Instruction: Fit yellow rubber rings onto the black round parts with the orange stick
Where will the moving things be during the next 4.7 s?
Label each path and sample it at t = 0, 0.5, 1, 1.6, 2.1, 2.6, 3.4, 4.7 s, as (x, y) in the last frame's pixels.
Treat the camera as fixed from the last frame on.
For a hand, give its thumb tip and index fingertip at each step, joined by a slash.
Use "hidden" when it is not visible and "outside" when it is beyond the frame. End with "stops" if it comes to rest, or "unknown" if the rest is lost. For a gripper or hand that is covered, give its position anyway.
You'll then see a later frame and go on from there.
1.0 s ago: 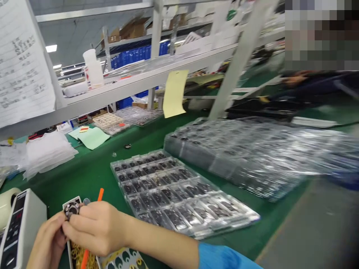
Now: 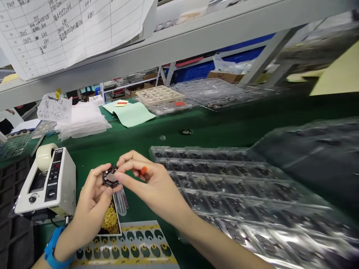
black round part: (111, 177) (112, 178) (109, 178) (106, 178) (107, 176) (101, 181) (107, 186) (101, 190)
orange stick: (143, 171) (142, 176) (136, 183) (126, 178) (122, 171) (136, 215) (136, 202) (138, 206)
left hand: (111, 183)/(112, 166) (113, 184)/(112, 166) (113, 181)/(110, 169) (107, 177)/(103, 173) (110, 176)/(108, 171) (109, 179)/(97, 180) (107, 186)/(111, 175) (108, 191)/(104, 188)
right hand: (117, 172)/(119, 183) (118, 172)/(119, 182) (116, 174)/(117, 183) (111, 174)/(111, 173) (113, 172)/(118, 181) (113, 195)/(105, 197) (114, 185)/(109, 185) (111, 187)/(126, 201)

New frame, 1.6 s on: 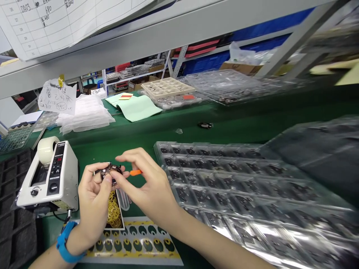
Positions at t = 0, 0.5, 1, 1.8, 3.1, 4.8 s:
black round part: (112, 173) (112, 170) (106, 176) (112, 181) (106, 186) hidden
orange stick: (134, 173) (129, 165) (145, 213) (146, 199) (147, 203) hidden
left hand: (113, 172)/(107, 168) (115, 171)/(113, 165) (114, 174)/(102, 175) (112, 181)/(117, 170) (114, 186)/(110, 183) (39, 215)/(45, 220)
right hand: (117, 169)/(117, 167) (118, 167)/(124, 176) (120, 191)/(111, 193) (121, 181)/(115, 181) (117, 182)/(133, 197) unknown

